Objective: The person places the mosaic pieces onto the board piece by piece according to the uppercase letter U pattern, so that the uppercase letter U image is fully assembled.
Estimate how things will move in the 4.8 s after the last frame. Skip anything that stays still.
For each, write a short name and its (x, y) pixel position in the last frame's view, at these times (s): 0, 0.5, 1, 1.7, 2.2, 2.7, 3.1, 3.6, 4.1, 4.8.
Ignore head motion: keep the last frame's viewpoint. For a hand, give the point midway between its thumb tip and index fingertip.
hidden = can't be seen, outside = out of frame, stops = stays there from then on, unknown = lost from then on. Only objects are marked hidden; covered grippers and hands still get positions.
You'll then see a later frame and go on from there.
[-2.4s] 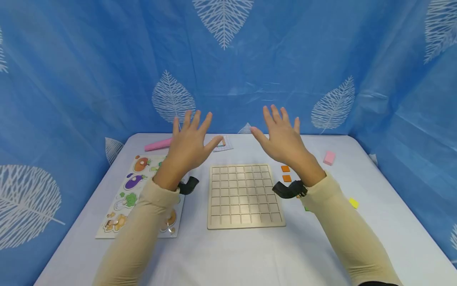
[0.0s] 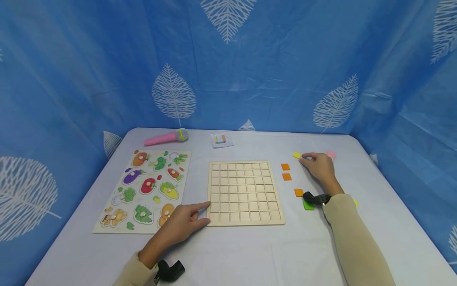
yellow square tile: (297, 155) (297, 155) (297, 156) (296, 155) (288, 154) (269, 156) (257, 162) (236, 167) (225, 171) (223, 173)
right hand: (304, 158) (303, 157) (304, 158) (302, 156) (294, 156) (273, 157) (261, 163) (239, 167) (228, 172) (227, 174)

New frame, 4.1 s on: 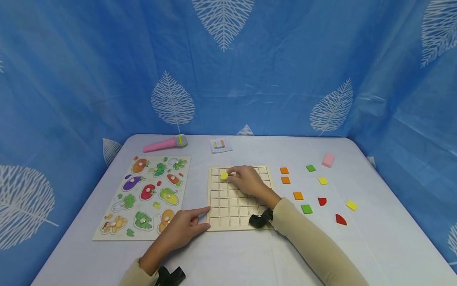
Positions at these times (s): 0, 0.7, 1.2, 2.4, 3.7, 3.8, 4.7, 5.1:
yellow square tile: (323, 181) (323, 181) (323, 181) hidden (323, 180) (322, 180) (311, 177) (292, 175)
right hand: (227, 176) (226, 178) (227, 176) (310, 176) (329, 184) (329, 184) (316, 180) (297, 179)

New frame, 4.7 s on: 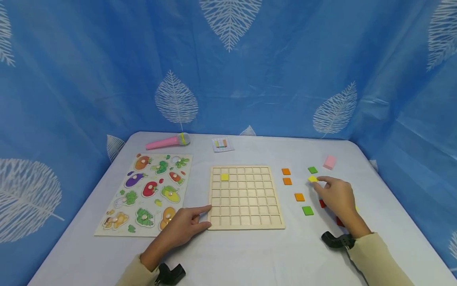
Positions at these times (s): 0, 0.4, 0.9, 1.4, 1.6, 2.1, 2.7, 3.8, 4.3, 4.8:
yellow square tile: (313, 179) (294, 176) (261, 179) (235, 184) (229, 186) (225, 185) stops
right hand: (318, 182) (299, 180) (265, 182) (238, 185) (232, 186) (227, 185) (227, 184) (247, 188) (283, 194) (324, 200)

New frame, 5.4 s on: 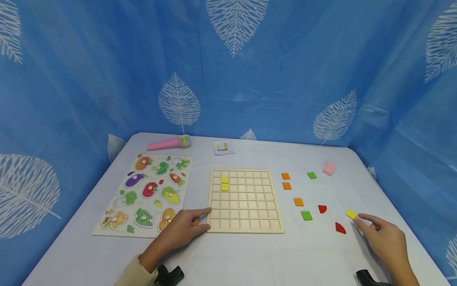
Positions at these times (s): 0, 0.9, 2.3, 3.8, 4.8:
yellow square tile: (351, 214) (352, 213) (280, 185) (226, 194) (225, 195)
right hand: (362, 219) (361, 218) (285, 188) (228, 196) (254, 198)

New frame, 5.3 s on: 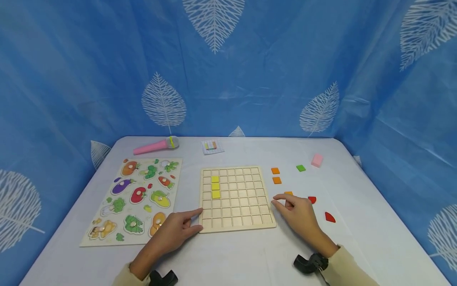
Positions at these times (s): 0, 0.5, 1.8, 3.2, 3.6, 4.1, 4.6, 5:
red quarter-circle tile: (312, 199) (312, 199) (312, 199) (305, 199) (276, 201) (231, 203) (221, 202) (219, 203)
right hand: (275, 203) (313, 207) (316, 202) (309, 201) (279, 204) (232, 205) (221, 203) (221, 206)

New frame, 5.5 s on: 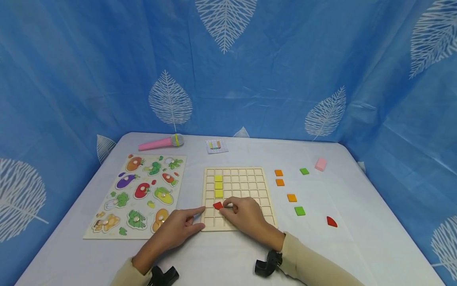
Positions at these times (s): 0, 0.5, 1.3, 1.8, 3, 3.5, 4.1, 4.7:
right hand: (221, 210) (219, 206) (219, 203) (220, 203) (238, 202) (265, 210) (303, 213) (304, 213)

